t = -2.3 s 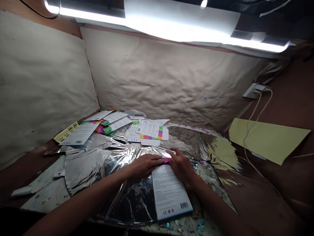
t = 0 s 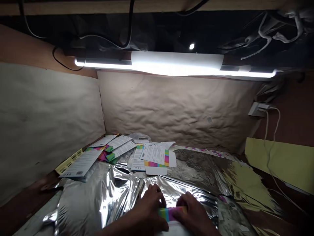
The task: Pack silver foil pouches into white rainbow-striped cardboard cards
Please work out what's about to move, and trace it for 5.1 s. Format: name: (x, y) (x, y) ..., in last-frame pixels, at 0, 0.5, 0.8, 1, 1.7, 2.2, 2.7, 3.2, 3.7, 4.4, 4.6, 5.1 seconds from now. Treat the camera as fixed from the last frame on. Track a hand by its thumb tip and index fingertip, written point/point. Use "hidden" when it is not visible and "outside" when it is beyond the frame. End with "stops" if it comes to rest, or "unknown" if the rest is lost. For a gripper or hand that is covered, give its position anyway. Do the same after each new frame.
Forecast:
white rainbow-striped card package: (173, 224) (174, 235) (173, 235) (169, 235) (156, 226) (161, 224) (166, 220) (156, 231) stops
yellow sticker sheet: (282, 163) (282, 163) (282, 163) (282, 163) (282, 163) (282, 163) (288, 162) (216, 212) (181, 182) (174, 171) (179, 175) (180, 174)
left hand: (168, 231)/(164, 206) (174, 195)/(171, 193) (171, 194)/(169, 191) (171, 192)/(169, 189) (163, 188)/(164, 186) (166, 194)/(162, 182) (164, 205)/(167, 195) (165, 196)/(165, 171) (157, 180)/(156, 179) (158, 182)/(156, 182) (157, 180)/(154, 182) (161, 186)/(160, 189)
right hand: (176, 210)/(179, 207) (179, 194)/(176, 196) (176, 194)/(171, 190) (176, 193)/(172, 192) (169, 189)/(168, 190) (180, 184)/(181, 186) outside (215, 193)/(210, 187) (164, 158)/(160, 151) (164, 186)/(159, 181) (164, 188)/(157, 182) (163, 189)/(158, 186)

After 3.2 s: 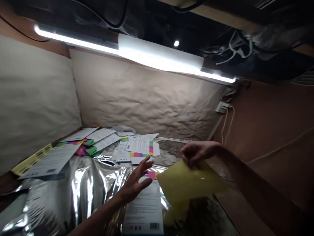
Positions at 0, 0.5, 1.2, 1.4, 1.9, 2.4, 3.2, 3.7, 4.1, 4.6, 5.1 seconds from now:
yellow sticker sheet: (190, 182) (164, 166) (158, 158) (162, 161) (163, 160) (160, 160) (148, 156) (158, 160) (160, 161) stops
left hand: (151, 178)/(151, 158) (143, 167)/(142, 166) (145, 168)/(142, 169) (144, 167)/(140, 169) (147, 171)/(146, 174) (143, 170)/(143, 171) (146, 173)/(147, 175) (151, 176)/(151, 173) (148, 169)/(148, 173) (148, 172)/(147, 177) (149, 175)/(148, 175)
right hand: (191, 167)/(188, 164) (151, 147)/(147, 141) (149, 172)/(145, 168) (149, 173)/(144, 169) (149, 174)/(144, 172) (151, 175)/(145, 172) (151, 175)/(147, 172) (151, 172)/(150, 169) (152, 172)/(150, 168) (150, 175)/(149, 174) (151, 174)/(150, 174)

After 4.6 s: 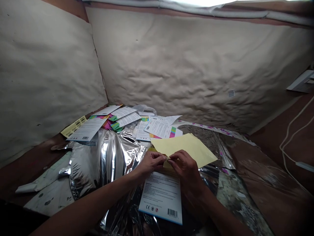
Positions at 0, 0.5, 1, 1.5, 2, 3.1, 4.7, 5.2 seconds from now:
yellow sticker sheet: (184, 149) (185, 149) (186, 150) (185, 150) (186, 151) (133, 125) (147, 168) (157, 183)
white rainbow-striped card package: (127, 120) (127, 120) (127, 120) (127, 120) (127, 120) hidden (126, 120) (148, 118)
left hand: (169, 157)/(168, 162) (171, 160)/(169, 160) (170, 160)/(170, 160) (169, 161)/(170, 160) (169, 157)/(169, 162) (126, 129)/(126, 131) (137, 167)/(140, 166) unknown
right hand: (170, 160)/(170, 159) (173, 159)/(171, 159) (173, 159)/(170, 158) (173, 160)/(169, 158) (171, 160)/(170, 161) (162, 157)/(165, 160) (132, 124)/(118, 114) (137, 116)/(128, 112)

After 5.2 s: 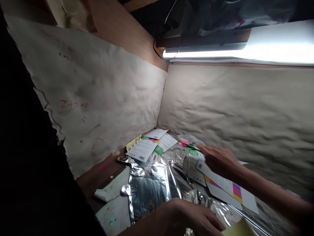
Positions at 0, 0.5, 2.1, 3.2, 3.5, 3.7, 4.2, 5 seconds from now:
white rainbow-striped card package: (211, 157) (242, 198) (242, 198) (242, 198) (242, 198) (243, 199) outside outside
white rainbow-striped card package: (143, 149) (143, 149) (230, 164) outside (210, 227) (210, 226) (203, 202) (186, 199)
white rainbow-striped card package: (156, 134) (156, 134) outside hidden hidden hidden hidden hidden
right hand: (199, 151)/(187, 144) (198, 158)/(208, 158) unknown

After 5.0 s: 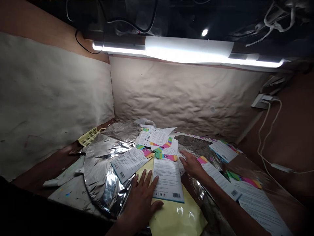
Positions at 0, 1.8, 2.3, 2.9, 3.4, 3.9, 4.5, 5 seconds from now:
white rainbow-striped card package: (181, 164) (193, 161) stops
yellow sticker sheet: (174, 211) hidden hidden (187, 207) (179, 198) (174, 201) (176, 205) (175, 207)
white rainbow-striped card package: (167, 177) (180, 182) (170, 160) stops
left hand: (160, 201)/(159, 177) (170, 182)/(169, 179) (191, 218)/(190, 195) (187, 180)/(180, 156) (177, 172)/(175, 161) (177, 171)/(175, 174) (177, 174)/(167, 179) (175, 177)/(170, 180)

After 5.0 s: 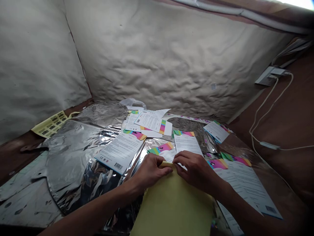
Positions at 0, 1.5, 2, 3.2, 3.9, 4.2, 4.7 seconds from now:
yellow sticker sheet: (173, 206) (170, 201) (171, 201) (169, 198) (168, 201) (170, 203) (170, 207)
left hand: (172, 170)/(166, 174) (170, 166)/(171, 162) (174, 163)/(171, 168) (172, 157)/(165, 166) unknown

